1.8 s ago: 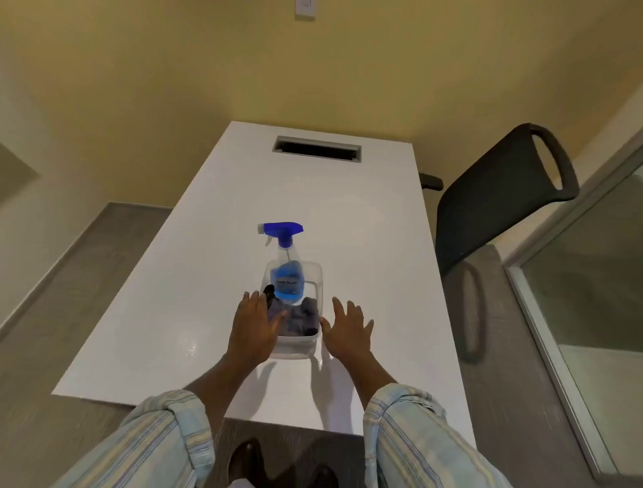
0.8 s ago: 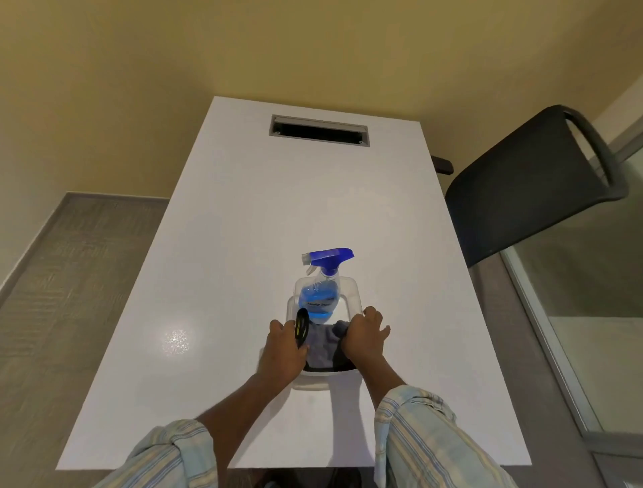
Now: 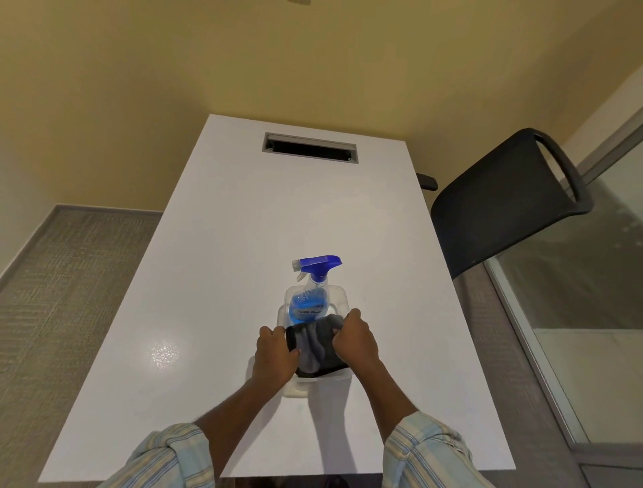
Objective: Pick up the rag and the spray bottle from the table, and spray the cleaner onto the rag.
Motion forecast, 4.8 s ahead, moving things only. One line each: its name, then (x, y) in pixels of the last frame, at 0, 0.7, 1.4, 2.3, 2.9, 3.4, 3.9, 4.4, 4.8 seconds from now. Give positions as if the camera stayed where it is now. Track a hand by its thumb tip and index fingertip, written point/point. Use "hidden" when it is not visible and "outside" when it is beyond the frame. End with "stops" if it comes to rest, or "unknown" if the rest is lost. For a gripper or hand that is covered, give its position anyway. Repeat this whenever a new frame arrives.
gray rag with black trim: (316, 345) (292, 342) (269, 353) (233, 313) (231, 290) (241, 287) (243, 292) (236, 304) (237, 312)
blue spray bottle: (312, 292) (312, 292) (312, 292) (319, 270) (337, 294) (347, 292) (350, 289) (318, 281) (315, 292)
left hand: (303, 342)/(284, 330) (242, 331)/(279, 338) (237, 341)/(250, 334) (192, 294)/(217, 292) (190, 265)/(214, 263) (201, 262)/(223, 259) (207, 268)/(227, 266) (198, 283)/(218, 279) (200, 292)/(221, 289)
right hand: (332, 329)/(347, 317) (319, 313)/(320, 317) (320, 308)/(335, 304) (309, 248)/(312, 242) (301, 299)/(300, 287) (310, 298)/(307, 287) (313, 294)/(310, 281) (306, 278)/(295, 265) (306, 285)/(292, 269)

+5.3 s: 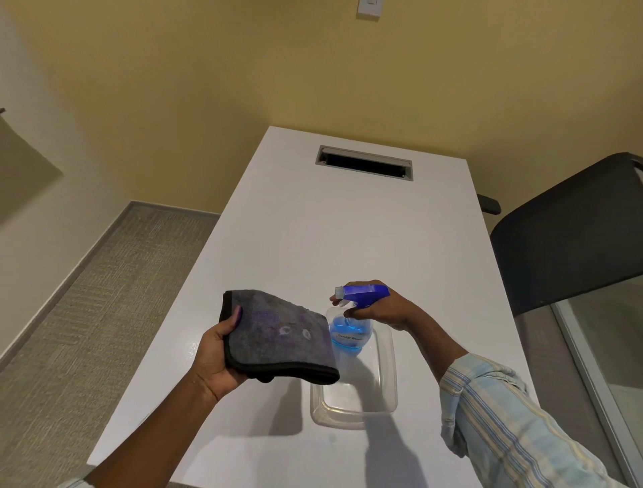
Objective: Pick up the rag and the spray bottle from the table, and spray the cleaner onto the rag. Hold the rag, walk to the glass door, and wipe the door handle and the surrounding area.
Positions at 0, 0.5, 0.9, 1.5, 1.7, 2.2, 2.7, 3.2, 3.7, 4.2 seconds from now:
gray rag with black trim: (278, 336) (282, 332) (289, 319) (305, 333) (314, 340) (351, 358) (469, 417) outside outside outside
left hand: (243, 310)/(261, 311) (246, 307)/(265, 305) (252, 294)/(271, 291) (273, 308)/(285, 304) (283, 317)/(296, 310) (321, 330)/(332, 325) (439, 395)/(444, 380) outside outside outside
right hand: (347, 314)/(336, 295) (349, 319)/(343, 295) (382, 332)/(375, 295) (376, 333)/(378, 349) (375, 332)/(367, 349) (400, 360)/(399, 377) (524, 421)/(518, 415) outside outside outside

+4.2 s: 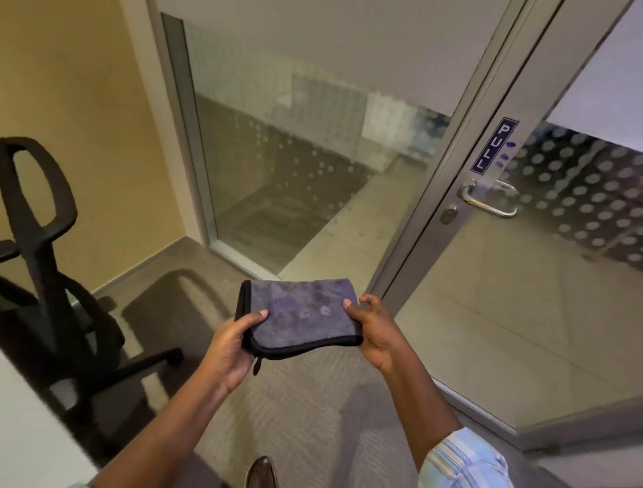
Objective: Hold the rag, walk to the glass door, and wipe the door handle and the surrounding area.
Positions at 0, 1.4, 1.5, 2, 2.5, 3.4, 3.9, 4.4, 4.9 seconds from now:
gray rag with black trim: (299, 316) (433, 216) (437, 213) (449, 194) (441, 187) (469, 162) (476, 165) (500, 164) (534, 168)
left hand: (267, 317)/(274, 307) (399, 224)/(399, 212) (404, 221)/(406, 211) (440, 188)/(438, 196) (437, 200)/(433, 184) (453, 169)/(463, 154) (465, 168)/(468, 158) (479, 116)/(476, 82) (487, 89)/(486, 50)
right hand: (341, 303)/(356, 303) (462, 207)/(466, 202) (465, 204)/(469, 199) (462, 192)/(470, 188) (459, 182)/(458, 182) (479, 152)/(465, 150) (484, 154)/(465, 160) (503, 161)/(497, 159) (524, 167)/(557, 170)

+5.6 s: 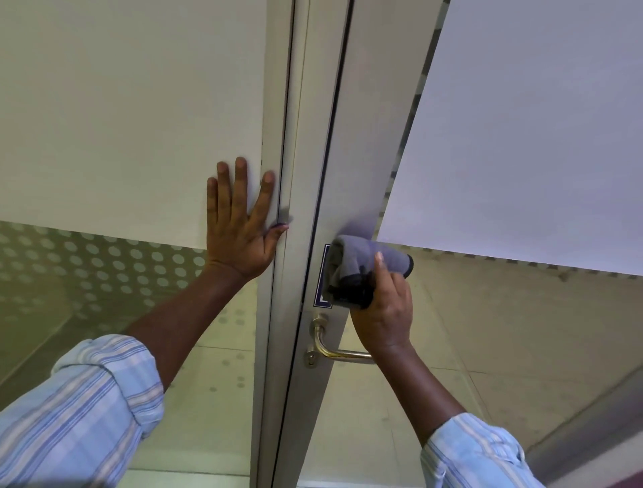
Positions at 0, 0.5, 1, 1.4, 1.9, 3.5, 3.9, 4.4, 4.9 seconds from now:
gray rag with black trim: (362, 270) (359, 275) (348, 305) (353, 322) (388, 278) (407, 344) (401, 368) (379, 379) (343, 380)
left hand: (286, 215)/(266, 166) (283, 214)/(266, 166) (282, 212)/(265, 166) (280, 212)/(264, 167) (279, 212)/(265, 167) (275, 212)/(262, 168) (273, 212)/(260, 169) (273, 212)/(255, 170) (275, 211)/(252, 172)
right hand: (360, 287)/(379, 253) (353, 283)/(355, 259) (342, 324)/(342, 290) (348, 346)/(339, 309) (394, 288)/(378, 265) (394, 356)/(403, 334) (385, 368)/(406, 357) (369, 376)/(398, 375) (333, 370)/(359, 377)

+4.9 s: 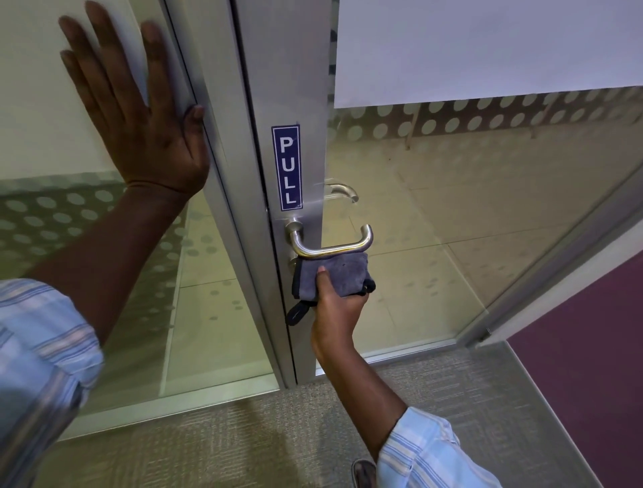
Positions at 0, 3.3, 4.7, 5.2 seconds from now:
gray rag with black trim: (332, 276) (355, 252) (376, 234) (361, 237)
right hand: (319, 270)/(347, 269) (368, 229)/(357, 233) (368, 240)/(375, 234) (356, 263)/(370, 219)

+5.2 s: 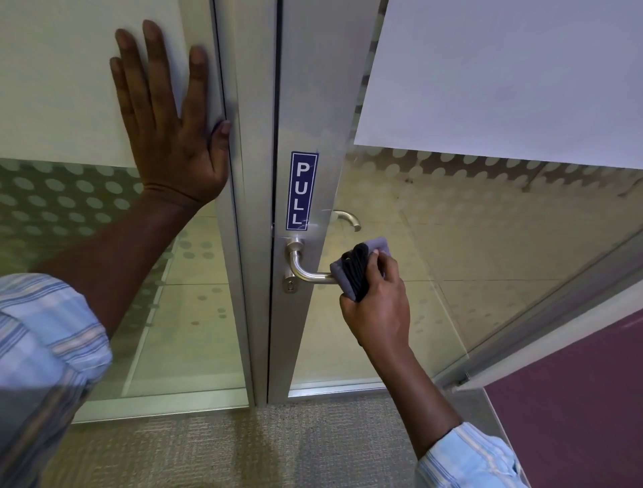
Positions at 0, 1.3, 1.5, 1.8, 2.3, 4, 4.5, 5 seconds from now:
gray rag with black trim: (359, 268) (313, 275) (311, 274) (300, 273) (292, 271) hidden (370, 276) (366, 280)
right hand: (350, 293)/(370, 251) (282, 309)/(319, 264) (276, 307)/(317, 261) (273, 306)/(303, 259) (281, 312)/(281, 262) unknown

